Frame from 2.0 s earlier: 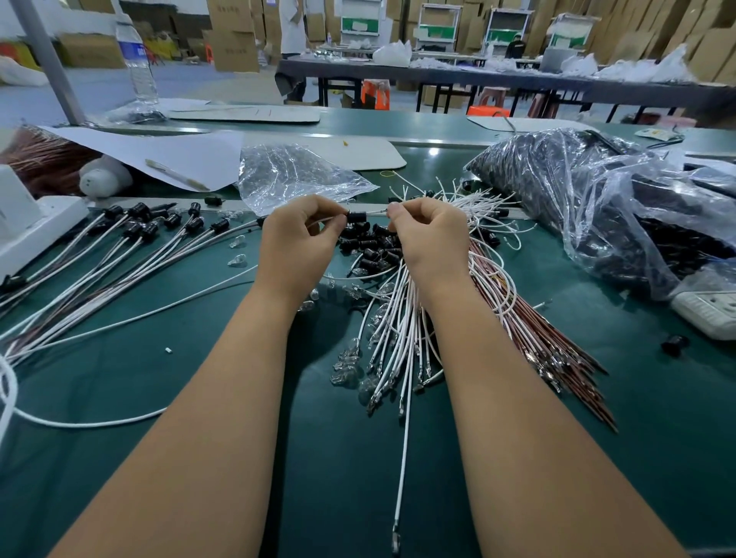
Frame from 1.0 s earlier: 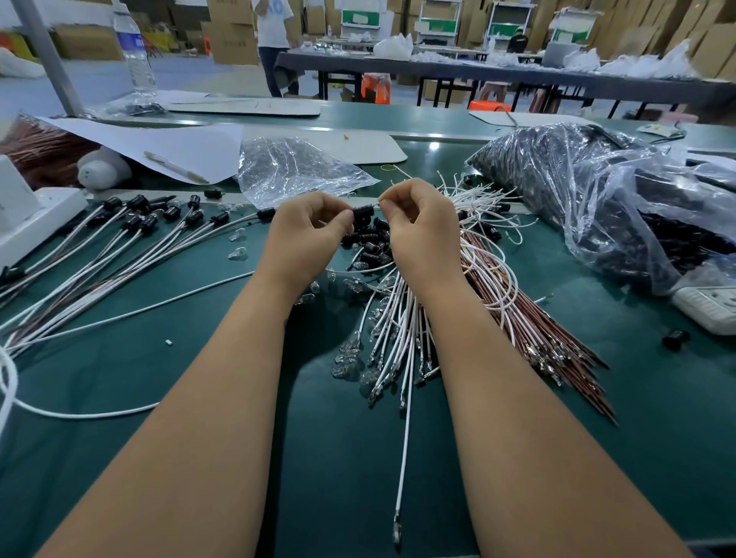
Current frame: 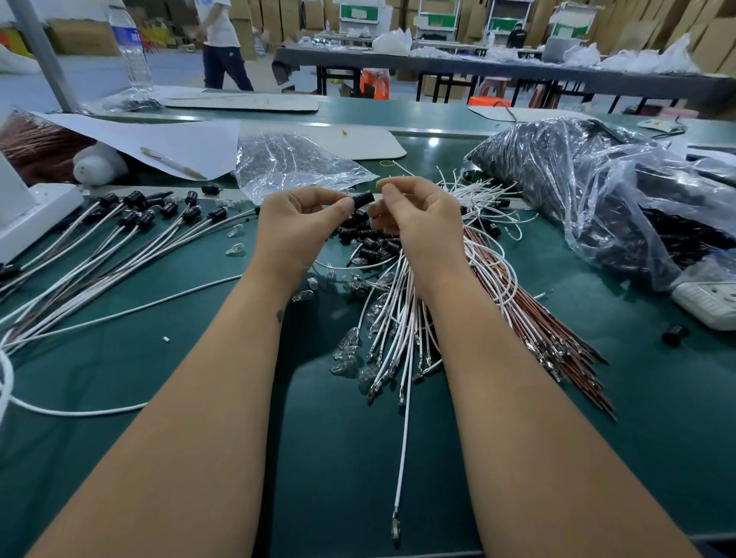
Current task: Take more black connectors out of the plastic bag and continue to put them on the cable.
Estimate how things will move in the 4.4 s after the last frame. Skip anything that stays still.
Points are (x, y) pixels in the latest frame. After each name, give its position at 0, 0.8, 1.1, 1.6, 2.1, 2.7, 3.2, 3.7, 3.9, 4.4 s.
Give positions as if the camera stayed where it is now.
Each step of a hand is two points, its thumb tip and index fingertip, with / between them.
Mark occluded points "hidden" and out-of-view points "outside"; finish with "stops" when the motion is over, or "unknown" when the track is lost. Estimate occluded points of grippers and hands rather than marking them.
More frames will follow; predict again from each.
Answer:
black connector: (363, 200) (374, 207) (395, 217) (432, 235) (433, 247) (433, 248) (405, 220) (340, 205) (356, 217) (365, 220)
white cable: (167, 299) (172, 301) (194, 299) (229, 297) (235, 294) (234, 294) (222, 294) (163, 295) (177, 294) (180, 299)
brown cable: hidden hidden hidden hidden hidden hidden (524, 193) (377, 199) (386, 207) (373, 208)
left hand: (352, 201)/(353, 202) (354, 214)/(371, 199) (381, 201)/(386, 200) (419, 225)/(418, 231) (420, 237)/(421, 243) (421, 236)/(421, 243) (392, 212)/(395, 214) (324, 200)/(328, 198) (337, 210)/(342, 214) (348, 209)/(351, 213)
right hand: (385, 191)/(375, 188) (380, 200)/(375, 200) (386, 189)/(378, 200) (523, 250)/(523, 254) (516, 234)/(511, 227) (520, 232)/(506, 209) (552, 210)/(539, 190) (395, 193)/(387, 185) (412, 208)/(396, 202) (397, 221)/(378, 213)

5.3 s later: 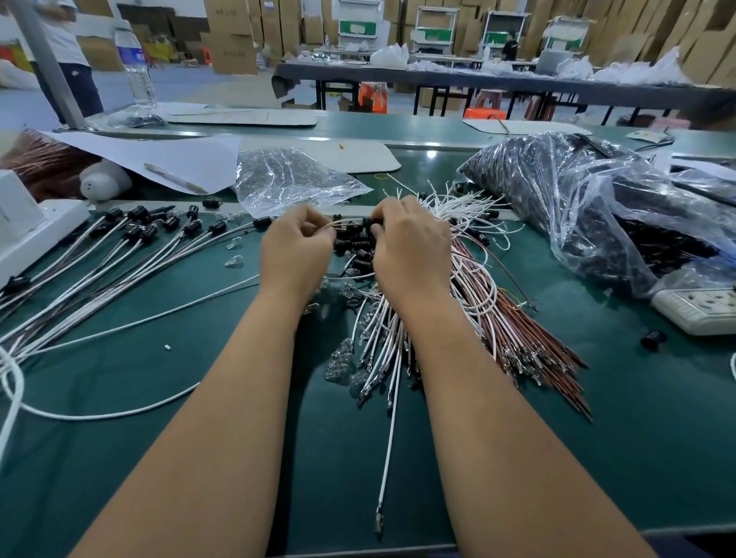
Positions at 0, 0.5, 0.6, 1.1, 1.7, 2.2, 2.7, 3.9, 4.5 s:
black connector: (371, 223) (358, 223) (354, 223) (367, 229) (353, 225) (359, 230) (364, 235) (362, 225) (357, 224)
brown cable: (343, 222) (332, 223) (330, 223) (323, 231) (240, 270) (243, 275) (245, 281) (245, 284) (239, 284)
left hand: (331, 230)/(333, 230) (337, 230)/(346, 214) (337, 226)/(348, 217) (318, 240)/(325, 236) (336, 231)/(342, 239) (347, 237)/(347, 235) (349, 241)/(352, 240) (353, 234)/(351, 239) (352, 233)/(351, 231)
right hand: (376, 218)/(375, 212) (363, 221)/(359, 220) (363, 224)/(357, 220) (373, 227)/(370, 225) (368, 220)/(364, 224) (380, 219)/(376, 224) (383, 225)/(380, 222) (375, 217)/(374, 219) (361, 223)/(365, 228)

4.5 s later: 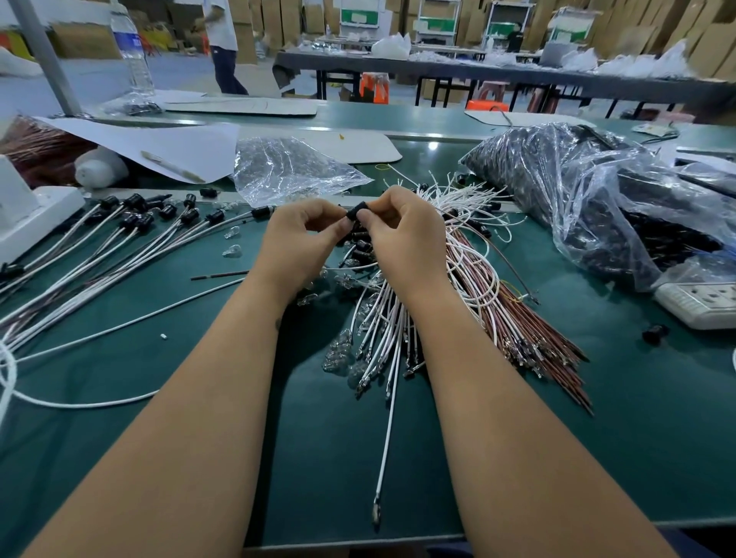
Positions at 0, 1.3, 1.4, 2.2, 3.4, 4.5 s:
black connector: (357, 213) (324, 195) (322, 194) (351, 219) (360, 225) (361, 223)
white cable: (170, 305) (140, 337) (140, 337) (168, 327) stops
brown cable: (237, 273) hidden hidden (245, 254) stops
left hand: (352, 223)/(351, 221) (335, 200)/(342, 201) (334, 198)/(339, 198) (338, 216)/(340, 230) (349, 225)/(350, 227) (351, 219)/(351, 233)
right hand: (361, 212)/(365, 217) (329, 263)/(315, 256) (329, 266)/(307, 260) (371, 204)/(366, 213) (377, 209)/(375, 219) (373, 209)/(374, 224)

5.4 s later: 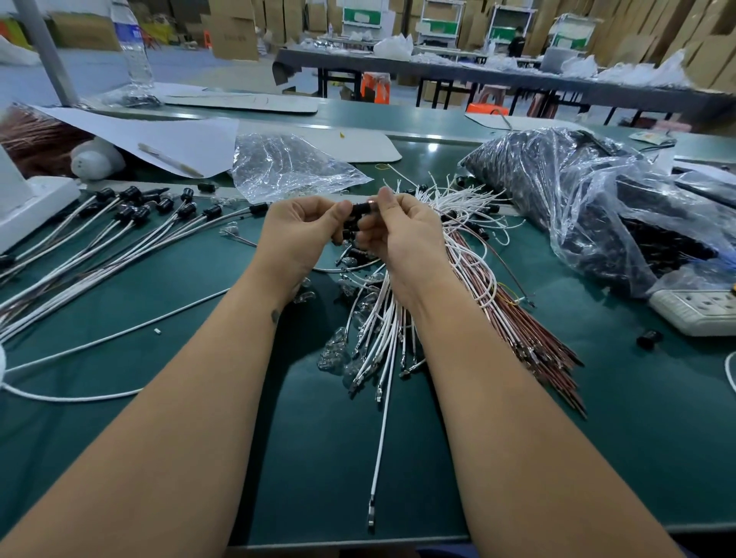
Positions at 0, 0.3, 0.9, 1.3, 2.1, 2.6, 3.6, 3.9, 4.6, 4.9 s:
black connector: (361, 208) (355, 210) (367, 208) (351, 203) (364, 202) (373, 201) (237, 199) stops
white cable: (161, 318) (160, 316) (170, 314) (162, 316) (172, 315) (168, 303) (121, 282) stops
brown cable: (250, 244) (249, 242) (262, 246) (257, 243) (258, 248) (239, 257) hidden hidden hidden hidden
white cable: hidden hidden hidden hidden hidden hidden hidden hidden (371, 179) (410, 161)
left hand: (347, 202)/(349, 222) (342, 204)/(347, 221) (352, 211)/(360, 215) (339, 206)/(355, 222) (358, 224)/(361, 230) (346, 215)/(356, 235) (328, 239)/(332, 222) (325, 234)/(332, 221) (344, 196)/(370, 164) (317, 186)/(319, 193)
right hand: (383, 191)/(368, 207) (365, 201)/(361, 202) (384, 200)/(375, 201) (359, 200)/(363, 194) (362, 205)/(371, 217) (387, 189)/(387, 192) (427, 243)/(438, 228) (416, 239)/(431, 232) (389, 182)/(383, 184) (455, 167)/(444, 170)

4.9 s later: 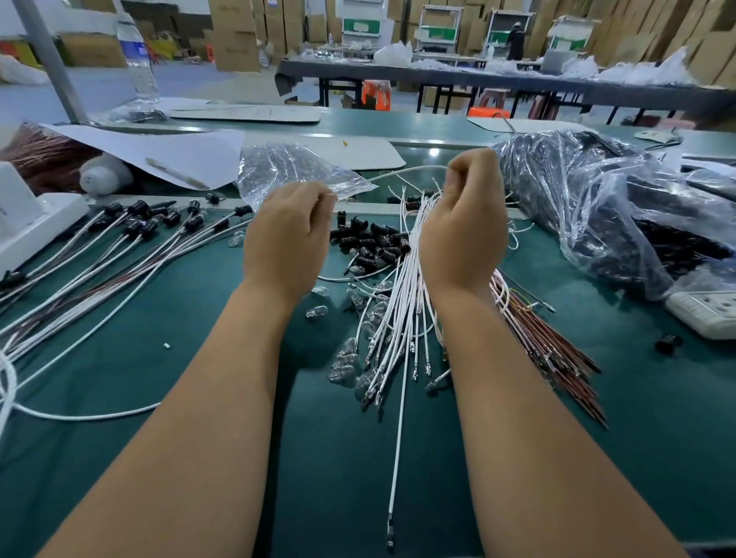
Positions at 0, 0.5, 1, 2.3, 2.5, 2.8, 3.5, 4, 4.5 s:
white cable: (416, 168) (432, 178) (447, 199) (380, 226) (385, 224) (416, 219) (367, 212) (373, 221) (374, 223)
left hand: (322, 196)/(325, 203) (311, 200)/(322, 180) (338, 212)/(345, 222) (364, 237)/(356, 229) (379, 258)/(368, 239) (376, 261)/(370, 253) (346, 233)/(353, 214) (346, 233)/(349, 196) (350, 225)/(337, 194)
right hand: (462, 173)/(451, 176) (473, 198)/(460, 182) (488, 216)/(481, 188) (410, 233)/(402, 228) (410, 230)/(401, 225) (402, 213)/(390, 215) (374, 216)/(371, 218) (380, 221)/(374, 225) (385, 223)/(380, 229)

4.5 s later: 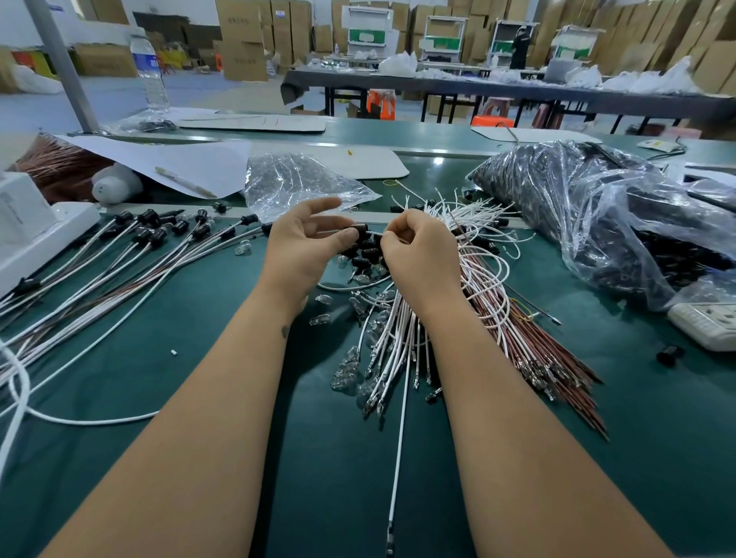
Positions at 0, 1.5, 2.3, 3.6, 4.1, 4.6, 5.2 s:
white cable: (377, 234) (269, 257) (235, 282) (224, 303) stops
black connector: (358, 231) (366, 233) (376, 233) (368, 228) (358, 229) (370, 231) (369, 238)
left hand: (354, 235)/(342, 205) (349, 224)/(358, 227) (279, 246)/(307, 215) (354, 230)/(359, 230) (343, 227)/(346, 228) (356, 233)/(360, 233) (366, 234)/(369, 232)
right hand: (388, 234)/(384, 240) (381, 230)/(377, 223) (384, 237)/(380, 239) (388, 213)/(385, 224) (379, 227)/(375, 221) (386, 221)/(380, 226) (373, 221)/(366, 227)

